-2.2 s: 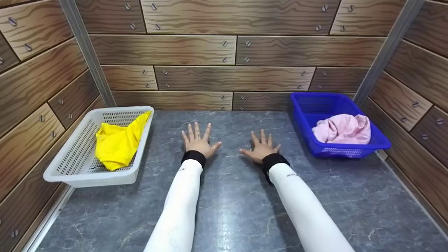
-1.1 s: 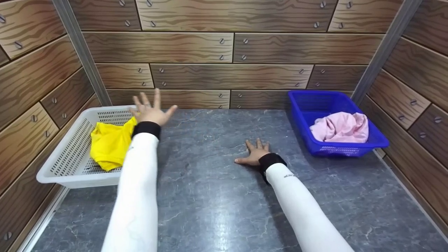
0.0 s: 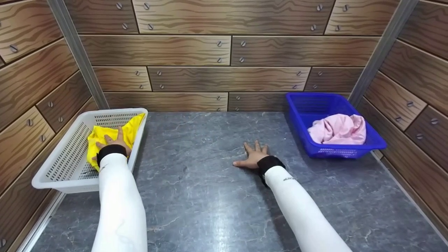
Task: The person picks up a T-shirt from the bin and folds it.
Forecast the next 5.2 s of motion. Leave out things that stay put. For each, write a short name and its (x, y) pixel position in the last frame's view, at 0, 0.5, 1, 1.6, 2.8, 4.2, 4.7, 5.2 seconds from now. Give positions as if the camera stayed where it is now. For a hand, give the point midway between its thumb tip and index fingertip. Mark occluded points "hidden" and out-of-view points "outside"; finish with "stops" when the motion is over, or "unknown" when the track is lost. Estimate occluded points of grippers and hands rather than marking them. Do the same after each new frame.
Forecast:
yellow T-shirt: (113, 137) (115, 141) (121, 143) (119, 90) (209, 128) (233, 147) (214, 159) (223, 163)
left hand: (135, 141) (127, 150) (118, 149) (120, 104) (212, 137) (178, 147) (159, 147) (180, 151)

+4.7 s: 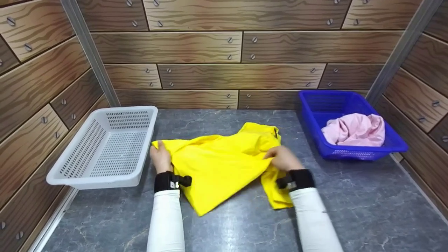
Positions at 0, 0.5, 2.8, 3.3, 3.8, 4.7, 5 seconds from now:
yellow T-shirt: (224, 162) (233, 165) (240, 167) (237, 166) (239, 167) (234, 157) (234, 156)
left hand: (168, 145) (189, 149) (199, 149) (191, 124) (206, 163) (197, 186) (198, 185)

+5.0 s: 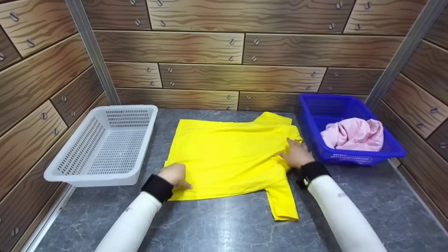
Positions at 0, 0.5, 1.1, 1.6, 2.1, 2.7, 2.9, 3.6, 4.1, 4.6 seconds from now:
yellow T-shirt: (233, 157) (233, 155) (237, 164) (238, 163) (238, 165) (238, 165) (237, 165) (237, 165) (240, 172) (241, 162)
left hand: (196, 186) (195, 193) (199, 186) (196, 165) (195, 201) (188, 194) (193, 199) (185, 187) (186, 197) (183, 169)

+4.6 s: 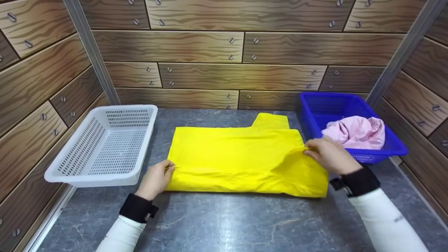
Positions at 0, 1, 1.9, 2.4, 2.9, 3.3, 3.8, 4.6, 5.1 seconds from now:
yellow T-shirt: (242, 161) (240, 157) (240, 158) (240, 159) (238, 159) (238, 162) (240, 173) stops
left hand: (183, 169) (174, 165) (172, 177) (180, 165) (194, 172) (192, 177) (192, 183) (184, 150) (188, 142)
right hand: (307, 156) (308, 154) (321, 182) (309, 167) (292, 170) (294, 173) (296, 176) (297, 144) (293, 139)

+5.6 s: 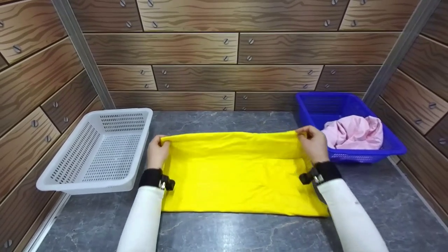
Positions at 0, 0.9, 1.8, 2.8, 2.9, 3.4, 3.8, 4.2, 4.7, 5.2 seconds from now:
yellow T-shirt: (238, 173) (238, 184) (239, 186) (238, 186) (238, 186) (237, 183) (232, 171) (232, 169) (244, 169) (247, 167)
left hand: (176, 143) (177, 171) (178, 177) (196, 171) (197, 174) (195, 177) (202, 175) (211, 180) (236, 194) (247, 197)

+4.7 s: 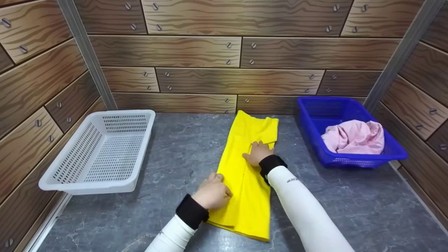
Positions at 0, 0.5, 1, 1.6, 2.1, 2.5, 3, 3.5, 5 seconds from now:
yellow T-shirt: (245, 172) (248, 170) (247, 170) (248, 169) (248, 169) (248, 168) (248, 165) stops
left hand: (236, 197) (248, 200) (250, 212) (251, 220) (254, 218) (256, 216) (255, 211) (245, 208) (240, 157)
right hand: (256, 151) (255, 148) (260, 165) (263, 206) (262, 209) (261, 211) unknown

